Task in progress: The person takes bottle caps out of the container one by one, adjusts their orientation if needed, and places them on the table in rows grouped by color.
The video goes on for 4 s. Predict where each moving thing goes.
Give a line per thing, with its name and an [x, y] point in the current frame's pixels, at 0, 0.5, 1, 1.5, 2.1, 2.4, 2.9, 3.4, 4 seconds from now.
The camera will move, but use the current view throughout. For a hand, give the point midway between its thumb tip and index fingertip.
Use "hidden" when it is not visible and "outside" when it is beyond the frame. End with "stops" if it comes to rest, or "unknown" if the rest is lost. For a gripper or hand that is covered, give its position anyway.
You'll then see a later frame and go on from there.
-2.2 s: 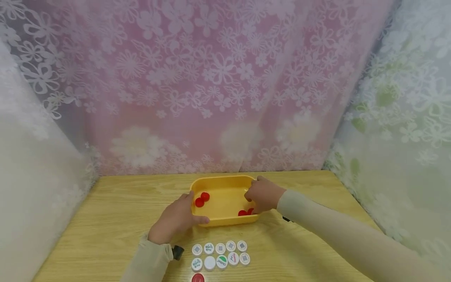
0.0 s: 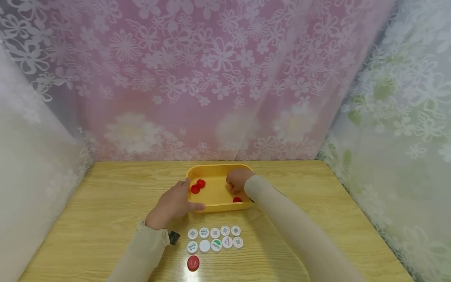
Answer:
red bottle cap: hidden [233, 185] [213, 253] [205, 269] [206, 264] stops
right hand: [241, 189] [237, 188] [216, 252] [208, 271] [210, 268] [220, 218] [235, 174] [242, 198] [238, 200]

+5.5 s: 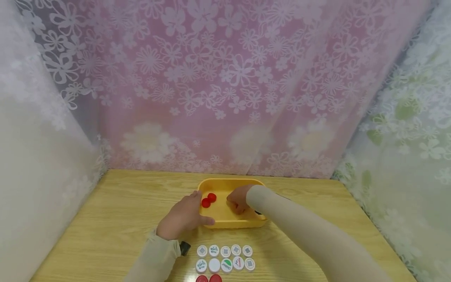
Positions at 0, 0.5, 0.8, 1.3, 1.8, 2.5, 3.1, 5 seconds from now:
red bottle cap: hidden hidden hidden hidden [227, 235] [227, 260] [228, 280] [229, 276]
right hand: [242, 209] [236, 206] [235, 205] [231, 199] [228, 239] outside outside [216, 200]

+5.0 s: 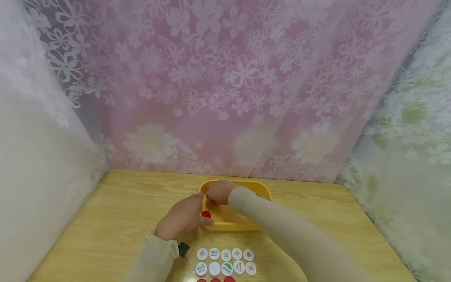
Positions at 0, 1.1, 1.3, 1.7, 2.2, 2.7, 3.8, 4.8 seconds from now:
red bottle cap: hidden [212, 201] [212, 201] [211, 193] [232, 245] outside outside hidden
left hand: [215, 207] [207, 201] stops
right hand: [218, 203] [216, 200] [218, 202] [215, 197] [236, 249] outside [244, 276] [226, 217]

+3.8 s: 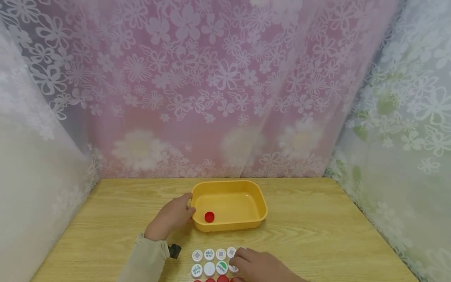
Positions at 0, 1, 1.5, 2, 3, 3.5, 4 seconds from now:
red bottle cap: [209, 217] [209, 217] hidden hidden [202, 203] [198, 211] [217, 220]
right hand: [236, 271] [217, 217] unknown

